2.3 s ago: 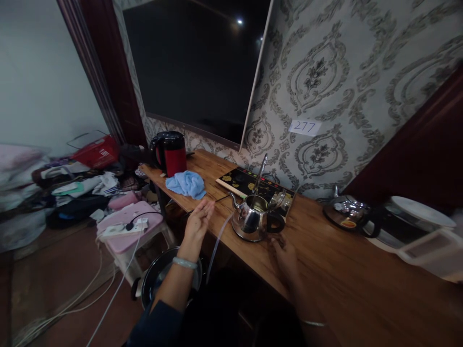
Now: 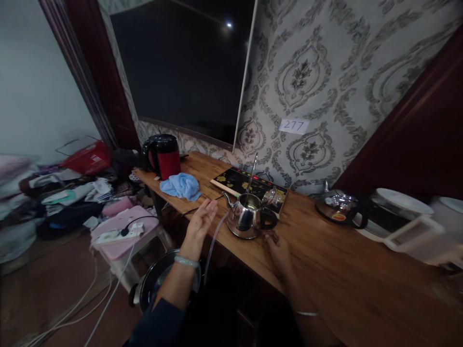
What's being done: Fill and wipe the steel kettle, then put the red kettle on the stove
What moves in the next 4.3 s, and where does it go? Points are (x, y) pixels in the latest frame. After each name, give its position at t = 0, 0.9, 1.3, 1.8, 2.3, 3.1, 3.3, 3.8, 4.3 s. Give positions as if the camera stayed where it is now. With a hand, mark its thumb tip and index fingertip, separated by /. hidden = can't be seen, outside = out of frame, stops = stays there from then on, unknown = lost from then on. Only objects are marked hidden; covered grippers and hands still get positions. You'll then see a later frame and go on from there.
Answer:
left hand: (210, 210)/(208, 198) (210, 213)/(206, 198) (208, 210)/(207, 199) (208, 210)/(206, 201) (210, 213)/(208, 199) (197, 206)/(205, 200) (207, 211)/(204, 200) (210, 209)/(206, 198) (205, 208)/(206, 198)

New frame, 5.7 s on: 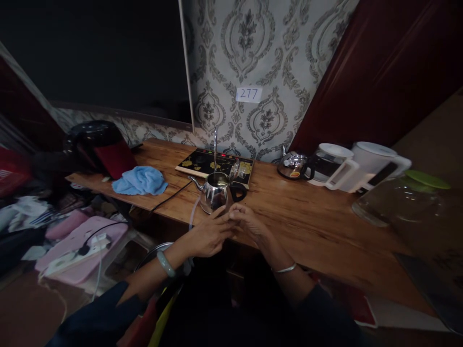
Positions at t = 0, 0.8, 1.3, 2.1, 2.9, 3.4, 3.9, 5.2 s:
blue cloth: (141, 180) (141, 180) (141, 180) (141, 180) (138, 181) (181, 197) (234, 216) (277, 213)
left hand: (224, 243)/(241, 238) (223, 238)/(240, 229) (225, 240)/(241, 235) (184, 204)/(188, 204) (158, 181)/(139, 169) unknown
right hand: (228, 213)/(232, 215) (245, 202)/(243, 210) (230, 216)/(232, 215) (254, 212)/(255, 218) (251, 213)/(252, 220) (254, 211)/(254, 218) (287, 209)/(284, 212) (266, 213)/(269, 197)

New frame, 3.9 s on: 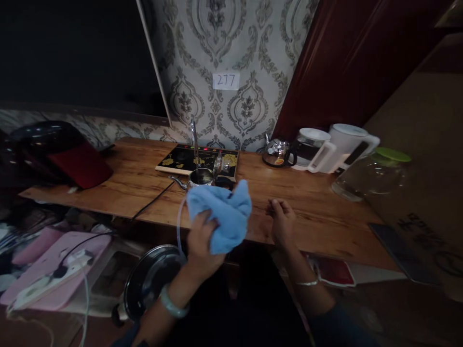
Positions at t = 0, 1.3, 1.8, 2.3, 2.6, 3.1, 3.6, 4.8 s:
blue cloth: (222, 214) (266, 203) (253, 169) (252, 167) (266, 184) (314, 213) (255, 217) (285, 186)
left hand: (232, 245)/(235, 226) (229, 213)/(233, 212) (228, 216)/(235, 212) (228, 216)/(233, 213) (233, 213)/(235, 212) (234, 213)/(235, 215) (232, 219)/(235, 220) (171, 201)/(178, 202)
right hand: (273, 200)/(271, 203) (255, 205)/(256, 189) (245, 172)/(244, 162) (243, 169)/(239, 163) (262, 188)/(255, 178) (307, 211)/(301, 199) (248, 218)/(241, 205) (293, 191)/(290, 178)

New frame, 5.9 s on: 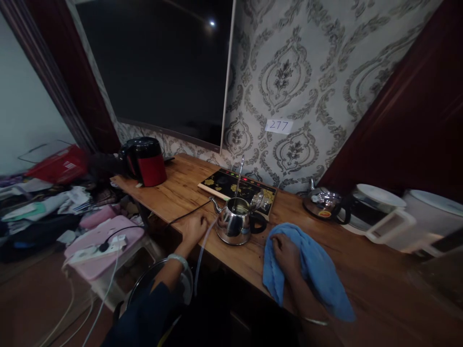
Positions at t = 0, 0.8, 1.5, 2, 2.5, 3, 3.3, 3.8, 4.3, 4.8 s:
blue cloth: (304, 266) (304, 266) (304, 266) (304, 266) (304, 266) (304, 266) (304, 266) (304, 266) (304, 266) (291, 268)
right hand: (274, 239)/(268, 240) (274, 236)/(269, 241) (275, 237)/(269, 239) (274, 238)/(268, 239) (274, 226)/(268, 227) (267, 228)/(262, 234) (266, 229)/(262, 233) (266, 230)/(261, 233) (284, 233)/(279, 231) (285, 263)/(281, 249)

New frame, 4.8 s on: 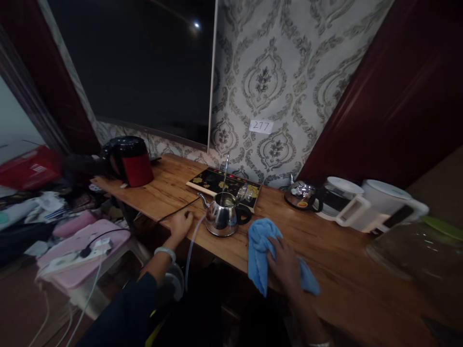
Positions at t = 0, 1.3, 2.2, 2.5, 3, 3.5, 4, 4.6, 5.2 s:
blue cloth: (273, 254) (202, 215) (225, 264) (178, 209) (160, 192) (159, 198) stops
left hand: (191, 213)/(195, 214) (208, 202)/(209, 192) (227, 247)/(232, 228) (175, 203)/(172, 190) (174, 191)/(172, 175) (177, 205)/(173, 196) (195, 211)/(196, 218) (197, 215)/(197, 222) (197, 216)/(197, 222)
right hand: (269, 250)/(265, 239) (247, 220)/(245, 208) (245, 248)/(244, 230) (260, 246)/(257, 242) (259, 250)/(256, 248) (258, 250)/(255, 249) (257, 233)/(257, 240) (253, 220)/(251, 230) (251, 220)/(248, 222)

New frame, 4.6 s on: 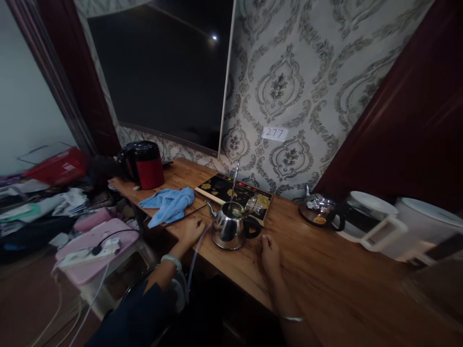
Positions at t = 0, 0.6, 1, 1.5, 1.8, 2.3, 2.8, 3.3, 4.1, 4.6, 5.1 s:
left hand: (204, 222)/(203, 230) (203, 224)/(203, 230) (204, 220)/(203, 228) (203, 221)/(202, 230) (203, 222)/(202, 230) (203, 222)/(201, 230) (204, 221)/(203, 229) (208, 219)/(203, 229) (210, 224)/(211, 218) (211, 224)/(214, 223) (212, 225)/(217, 224)
right hand: (263, 234)/(260, 244) (260, 234)/(257, 235) (260, 235)/(256, 237) (259, 235)/(255, 237) (259, 235)/(255, 236) (257, 236)/(254, 237) (258, 235)/(254, 235) (257, 235)/(253, 233) (255, 235)/(251, 231) stops

